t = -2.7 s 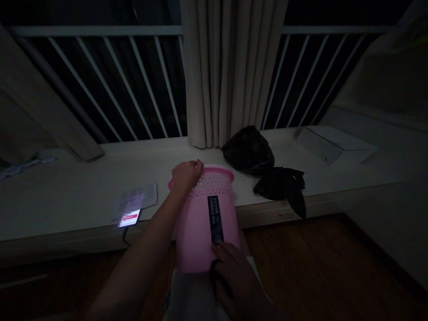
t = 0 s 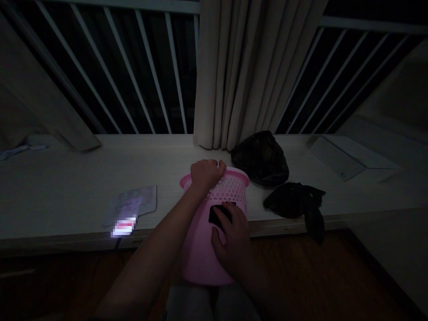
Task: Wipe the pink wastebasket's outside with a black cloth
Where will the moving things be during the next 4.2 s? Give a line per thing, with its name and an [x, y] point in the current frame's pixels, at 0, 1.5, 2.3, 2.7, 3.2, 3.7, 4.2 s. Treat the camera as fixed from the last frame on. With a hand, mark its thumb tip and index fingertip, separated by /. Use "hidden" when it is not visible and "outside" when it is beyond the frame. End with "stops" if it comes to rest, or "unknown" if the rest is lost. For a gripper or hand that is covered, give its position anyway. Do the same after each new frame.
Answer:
right hand: [218, 230]/[213, 209] [219, 227]/[221, 207] [217, 227]/[219, 207] [217, 226]/[217, 209] [218, 224]/[221, 205] [218, 226]/[221, 207] [219, 228]/[219, 208]

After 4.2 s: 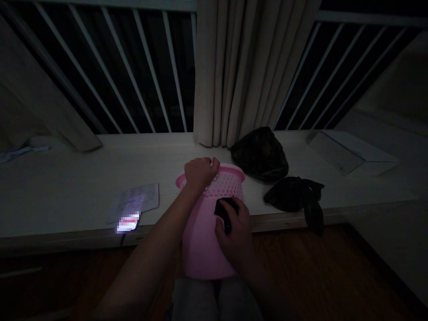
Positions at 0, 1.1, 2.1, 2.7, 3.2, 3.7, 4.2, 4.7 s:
right hand: [220, 221]/[220, 202] [217, 219]/[217, 202] [214, 222]/[213, 204] [214, 224]/[209, 207] [215, 222]/[214, 203] stops

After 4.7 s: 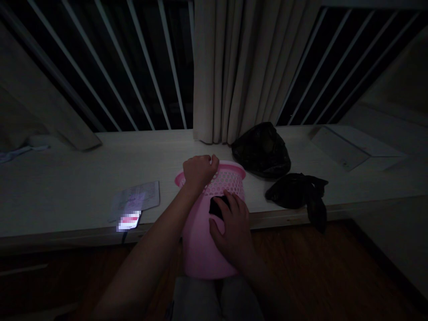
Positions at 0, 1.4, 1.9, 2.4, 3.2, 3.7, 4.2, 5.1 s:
right hand: [214, 219]/[214, 200] [212, 222]/[208, 203] [212, 222]/[209, 201] [208, 222]/[206, 200] [208, 223]/[204, 200] [213, 221]/[213, 201] [222, 214]/[216, 205] [224, 214]/[216, 206]

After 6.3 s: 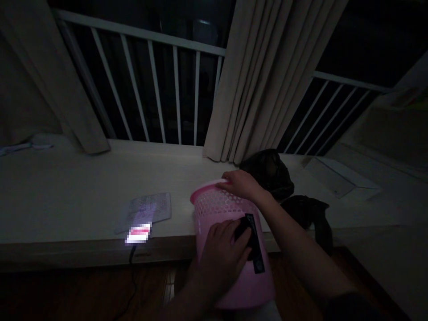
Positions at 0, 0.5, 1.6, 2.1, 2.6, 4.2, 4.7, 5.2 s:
pink wastebasket: [231, 243] [232, 240] [234, 240] [237, 233] [240, 237] [235, 241] stops
black cloth: [241, 229] [240, 231] [249, 230] [247, 224] [251, 226] [248, 220] stops
left hand: [245, 244]/[248, 231] [233, 242]/[244, 226] [246, 246]/[256, 234] [242, 236]/[249, 222] [245, 235]/[251, 222] [243, 230]/[250, 223] [237, 230]/[245, 223] [239, 232]/[248, 225]
right hand: [216, 185]/[223, 182] [209, 174]/[218, 179] [214, 181]/[224, 187] [209, 183]/[217, 191] [207, 186]/[216, 193] [221, 188]/[225, 191] [214, 185]/[216, 185] [216, 186]/[217, 187]

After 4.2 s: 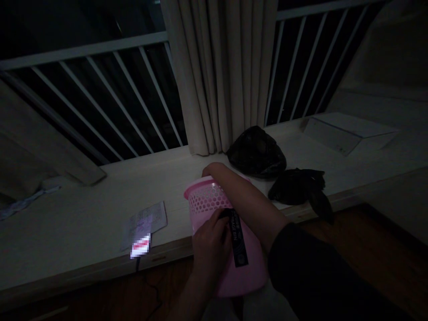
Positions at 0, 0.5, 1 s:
right hand: [204, 187]/[208, 189] [196, 185]/[199, 185] [198, 186]/[201, 186]

